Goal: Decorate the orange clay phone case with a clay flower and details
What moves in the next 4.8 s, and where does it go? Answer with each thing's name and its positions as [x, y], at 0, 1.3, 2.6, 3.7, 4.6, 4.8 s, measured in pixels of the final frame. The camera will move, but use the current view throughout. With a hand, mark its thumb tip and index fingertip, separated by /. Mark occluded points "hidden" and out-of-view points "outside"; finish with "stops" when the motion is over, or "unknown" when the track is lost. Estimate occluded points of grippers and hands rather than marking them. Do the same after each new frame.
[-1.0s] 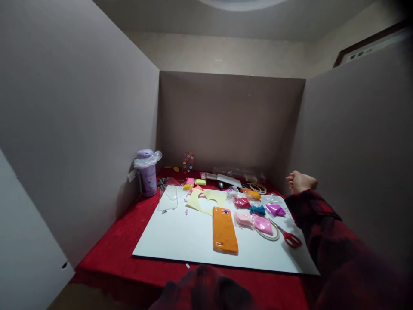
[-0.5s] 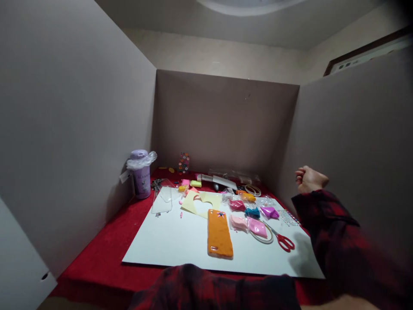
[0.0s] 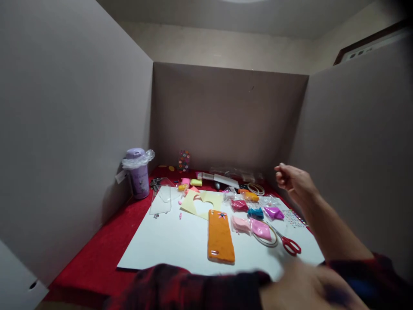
clear bag of white clay: [229, 195] [229, 195] [226, 191] [222, 192] [218, 191] [217, 190]
left hand: [344, 277]/[339, 288] [208, 194]/[211, 195] [213, 192]/[214, 198] [217, 194]/[219, 194] [212, 187]/[211, 193] [211, 187]/[209, 192]
right hand: [278, 165]/[274, 170] [233, 190]/[232, 191] [230, 189]/[230, 187] [227, 192]/[222, 188] [221, 194]/[218, 187] [222, 191]/[219, 188]

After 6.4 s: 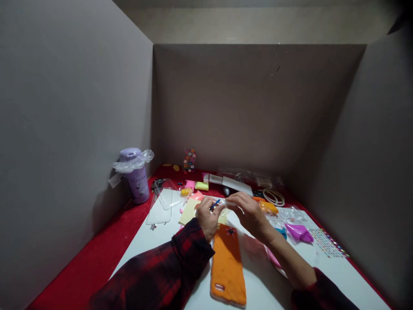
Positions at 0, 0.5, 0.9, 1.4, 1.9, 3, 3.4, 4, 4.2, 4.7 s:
blue pen-like craft tool: [215, 205] [215, 205] [221, 212] [222, 212] [221, 212] [219, 210] [220, 210] [210, 207] [209, 209] [218, 220]
clear bag of white clay: [223, 203] [224, 203] [230, 207] [230, 206] [229, 208] hidden hidden [230, 212] [233, 216] [240, 216]
left hand: [224, 204]/[221, 207] [224, 205]/[221, 205] [226, 209]/[228, 206] [226, 209]/[226, 209] [226, 208]/[225, 212] [227, 208]/[225, 212] [226, 209]/[225, 212] [224, 206]/[222, 211] [226, 210]/[222, 216] [237, 226]/[233, 235]
right hand: [230, 205]/[227, 204] [232, 204]/[229, 203] [236, 205]/[232, 203] [236, 205]/[232, 204] [228, 211]/[228, 207] [230, 209]/[230, 210] [231, 209]/[231, 212] [233, 208]/[232, 212] [235, 212]/[231, 211] [237, 236]/[234, 229]

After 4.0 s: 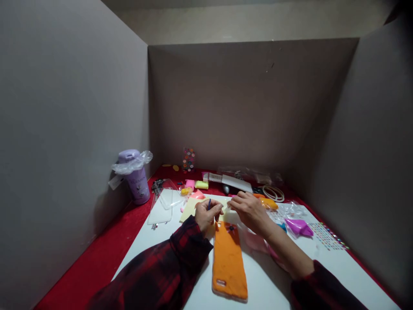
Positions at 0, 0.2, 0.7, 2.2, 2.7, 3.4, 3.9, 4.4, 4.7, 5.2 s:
blue pen-like craft tool: [209, 204] [209, 206] [218, 217] stops
clear bag of white clay: [230, 208] [233, 212] [239, 212] stops
left hand: [223, 203]/[221, 208] [225, 206]/[221, 213] [236, 221]/[232, 230] [235, 221]/[233, 230] [237, 224]/[233, 230] [235, 221]/[231, 227] [235, 221]/[232, 228] [237, 222]/[233, 229] stops
right hand: [232, 205]/[232, 208] [234, 209]/[230, 208] [237, 231]/[233, 225] [239, 232]/[236, 230] [239, 231]/[237, 231] [244, 233]/[238, 225] [243, 237]/[234, 224] [244, 235]/[238, 225] [240, 233]/[236, 229] [239, 232]/[236, 231]

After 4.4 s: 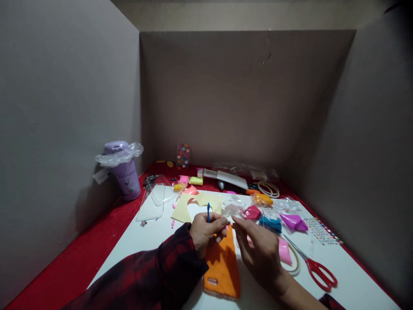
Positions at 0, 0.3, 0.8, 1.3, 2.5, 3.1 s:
right hand: [238, 231]/[231, 220] [233, 229]/[229, 225] [232, 228]/[229, 227] [233, 226]/[231, 230] stops

